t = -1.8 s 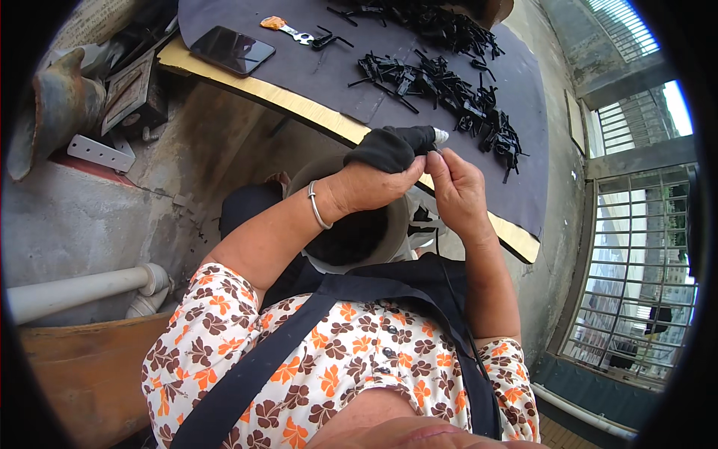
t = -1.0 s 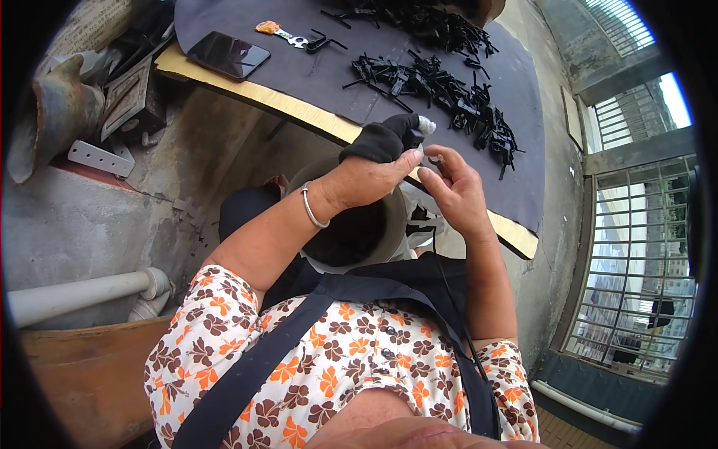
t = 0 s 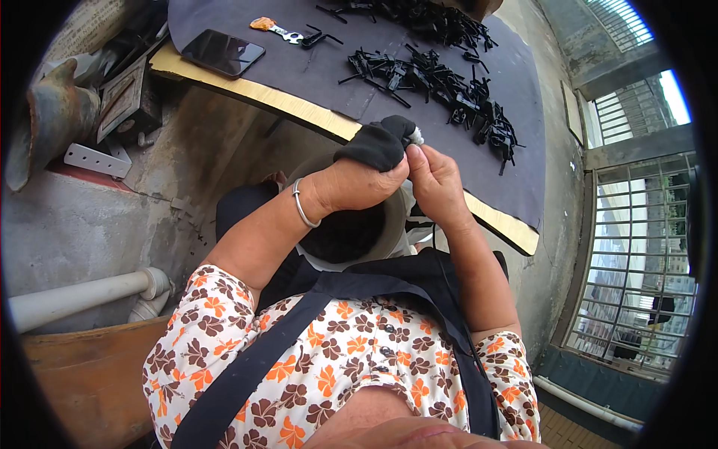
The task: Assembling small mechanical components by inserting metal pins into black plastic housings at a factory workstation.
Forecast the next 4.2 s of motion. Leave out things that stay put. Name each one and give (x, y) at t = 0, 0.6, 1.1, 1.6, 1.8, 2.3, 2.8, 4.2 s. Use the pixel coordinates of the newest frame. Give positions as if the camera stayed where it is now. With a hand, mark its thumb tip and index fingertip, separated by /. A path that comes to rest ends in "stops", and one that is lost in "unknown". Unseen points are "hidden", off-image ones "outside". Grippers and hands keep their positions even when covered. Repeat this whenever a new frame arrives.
black plastic clip with metal pins: (395, 80) (397, 96) (409, 128) (413, 139) (417, 143) (404, 134) (417, 149) hidden
left hand: (404, 158)/(408, 152) (376, 118)/(386, 109) (406, 138)/(416, 120) (408, 151)/(420, 126) (406, 154)/(420, 131) (404, 141)/(416, 114) (414, 162)/(428, 150) (419, 162)/(430, 134)
right hand: (408, 149)/(402, 166) (415, 112)/(420, 107) (412, 161)/(425, 158) (417, 146)/(422, 161) (413, 146)/(414, 162) (417, 168)/(417, 161) (421, 162)/(429, 150) (454, 142)/(459, 140)

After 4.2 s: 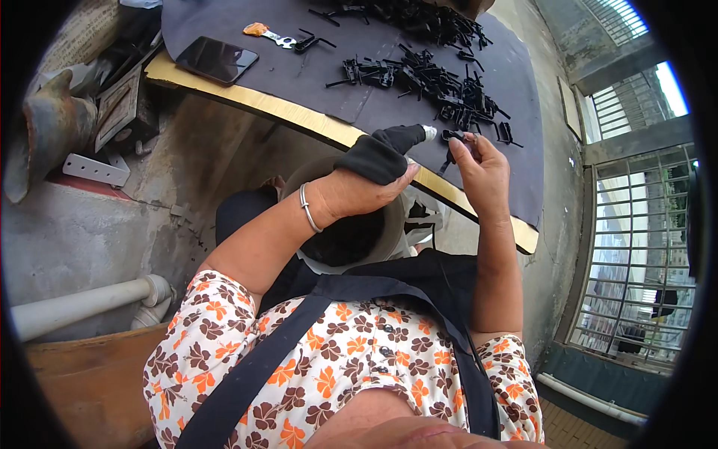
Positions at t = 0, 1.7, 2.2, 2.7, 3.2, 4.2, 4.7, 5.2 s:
black plastic clip with metal pins: (452, 138) (433, 153) (416, 147) (414, 150) (416, 159) hidden hidden hidden
black plastic clip with metal pins: hidden hidden (452, 139) (452, 139) (452, 139) (454, 140) (420, 153) (417, 144)
left hand: (415, 163)/(425, 135) (421, 170)/(427, 153) (412, 154)/(410, 155) (411, 163)/(410, 153) (414, 161)/(420, 151) (402, 154)/(402, 148) (418, 144)/(415, 142) (418, 148)/(412, 147)
right hand: (450, 143)/(455, 140) (417, 153)/(428, 137) (431, 154)/(425, 161) (417, 150)/(405, 163) (434, 165)/(435, 161) (448, 144)/(460, 136) (460, 140)/(449, 145) (391, 186)/(391, 181)

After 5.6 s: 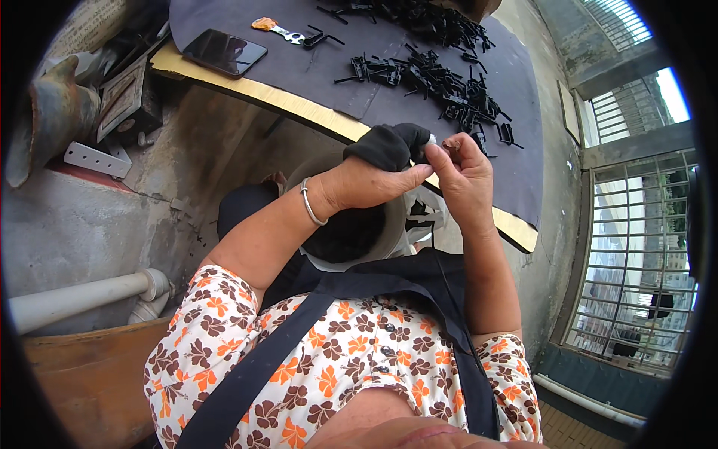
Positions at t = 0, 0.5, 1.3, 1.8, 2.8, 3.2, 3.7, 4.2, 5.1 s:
black plastic clip with metal pins: (480, 143) (480, 143) (480, 143) (480, 143) (427, 153) (424, 149) (419, 146) (413, 135) (416, 150)
left hand: (431, 167)/(429, 159) (417, 163)/(418, 152) (417, 160)/(424, 148) (415, 167)/(410, 161) (418, 161)/(424, 147) (426, 160)/(429, 142) (419, 159)/(421, 138) (417, 146)/(420, 131) (417, 157)/(417, 163)
right hand: (431, 144)/(437, 151) (427, 149)/(419, 165) (427, 161)/(427, 173) (449, 152)/(450, 163) (425, 157)/(432, 170) (449, 151)/(447, 167) (420, 149)/(419, 165) (427, 170)/(425, 163) (424, 157)/(425, 172)

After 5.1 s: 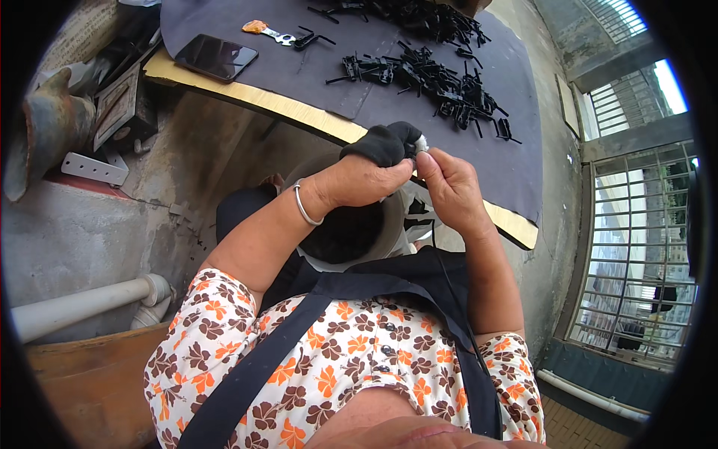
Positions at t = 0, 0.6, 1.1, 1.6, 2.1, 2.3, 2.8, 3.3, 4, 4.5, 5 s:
black plastic clip with metal pins: (462, 116) (462, 116) (451, 136) (435, 149) stops
black plastic clip with metal pins: hidden hidden hidden (499, 143) (427, 146) (415, 139) (419, 144) (414, 145) (414, 147) (413, 155) hidden
left hand: (412, 156)/(413, 162) (408, 167)/(404, 160) (406, 139)/(417, 121) (413, 140)/(420, 118) (421, 155)/(424, 136) (416, 147)/(414, 122) (415, 156)/(417, 142) (414, 157)/(412, 148) (413, 158)/(415, 155) (411, 167)/(415, 157) (410, 179)/(408, 173)
right hand: (419, 156)/(421, 171) (454, 136)/(462, 147) (442, 148)/(460, 140) (488, 142)/(503, 144) (435, 154)/(438, 144) (402, 169)/(419, 160) (427, 150)/(425, 166) (426, 151)/(413, 156) (430, 154)/(431, 164) (414, 159)/(407, 175) (414, 167)/(413, 185)

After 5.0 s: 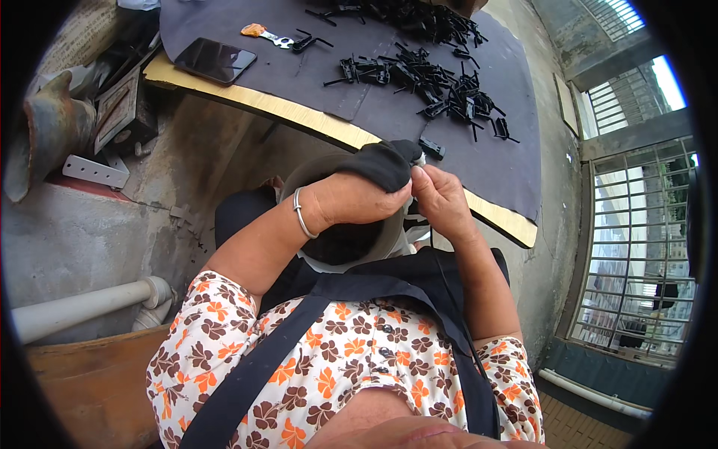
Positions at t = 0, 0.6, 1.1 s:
black plastic clip with metal pins: (431, 147) (413, 157) (418, 150)
left hand: (407, 179)/(406, 173) (406, 145)/(419, 148) (420, 167)/(430, 151)
right hand: (412, 167)/(412, 185) (435, 161)/(428, 132) (425, 140)/(434, 148)

